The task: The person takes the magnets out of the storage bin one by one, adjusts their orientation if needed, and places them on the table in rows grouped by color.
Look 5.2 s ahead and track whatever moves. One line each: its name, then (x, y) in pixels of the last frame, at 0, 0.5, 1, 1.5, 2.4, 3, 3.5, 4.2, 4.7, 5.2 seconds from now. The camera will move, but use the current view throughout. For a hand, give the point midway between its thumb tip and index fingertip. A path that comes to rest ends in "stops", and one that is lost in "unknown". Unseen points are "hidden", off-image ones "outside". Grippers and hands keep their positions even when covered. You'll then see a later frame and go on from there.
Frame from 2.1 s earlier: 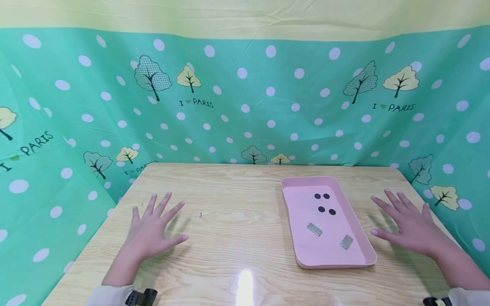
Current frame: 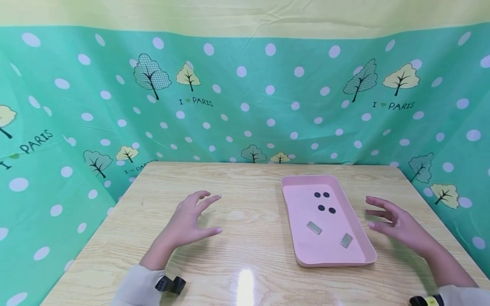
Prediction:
left hand: (217, 214) (229, 214) (240, 216) (249, 216) (269, 217) (285, 219) (295, 220) (308, 219) (318, 218) (323, 221)
right hand: (367, 212) (363, 211) (358, 213) (353, 214) stops

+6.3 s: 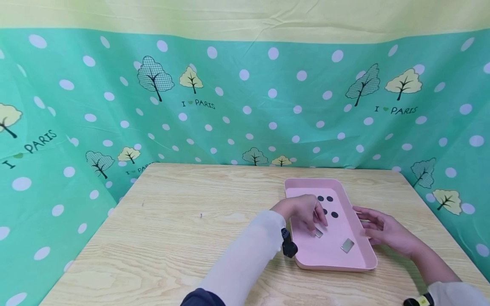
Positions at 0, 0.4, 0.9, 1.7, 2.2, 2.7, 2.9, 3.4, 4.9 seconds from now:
silver rectangular magnet: (317, 232) (317, 232) (317, 232) (323, 229) (328, 224) (328, 221) (325, 219) (314, 211) (279, 201)
left hand: (318, 232) (314, 233) (313, 235) (321, 232) (326, 225) (326, 222) (324, 220) (313, 213) (279, 202)

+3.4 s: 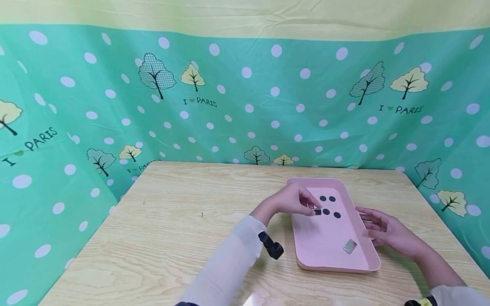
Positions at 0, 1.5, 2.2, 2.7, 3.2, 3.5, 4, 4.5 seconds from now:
silver rectangular magnet: (317, 212) (281, 201) (278, 202) stops
left hand: (315, 213) (281, 202) (276, 205) (274, 203) (275, 203) (276, 202) (279, 198) (285, 197)

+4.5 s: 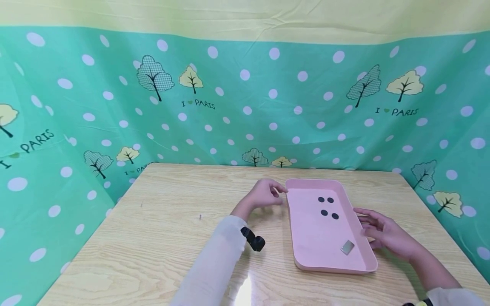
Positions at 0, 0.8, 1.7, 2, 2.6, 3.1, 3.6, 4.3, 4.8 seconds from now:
left hand: (283, 198) (298, 198) (319, 203) (329, 209) (339, 220) (341, 231) (347, 243) (347, 249) (343, 251)

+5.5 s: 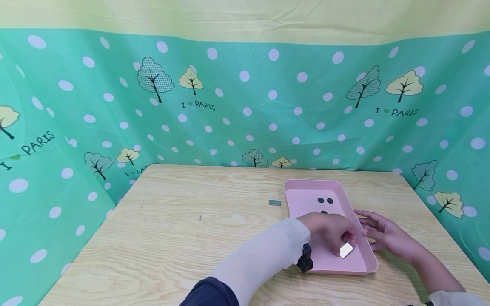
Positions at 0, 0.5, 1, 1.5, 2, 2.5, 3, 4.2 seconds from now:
silver rectangular magnet: (346, 250) (350, 248) (350, 244) (347, 236) (342, 228) (332, 223) (320, 216) (282, 210)
left hand: (342, 252) (349, 250) (350, 244) (347, 236) (341, 228) (333, 223) (320, 214) (281, 208)

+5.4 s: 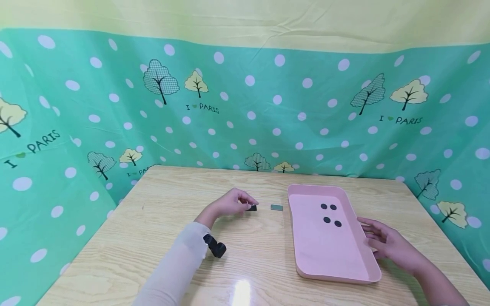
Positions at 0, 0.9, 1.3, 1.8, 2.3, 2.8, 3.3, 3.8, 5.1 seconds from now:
left hand: (250, 207) (250, 207) (249, 206) (249, 205) (249, 206) (252, 202) (261, 201) (275, 201) (312, 211)

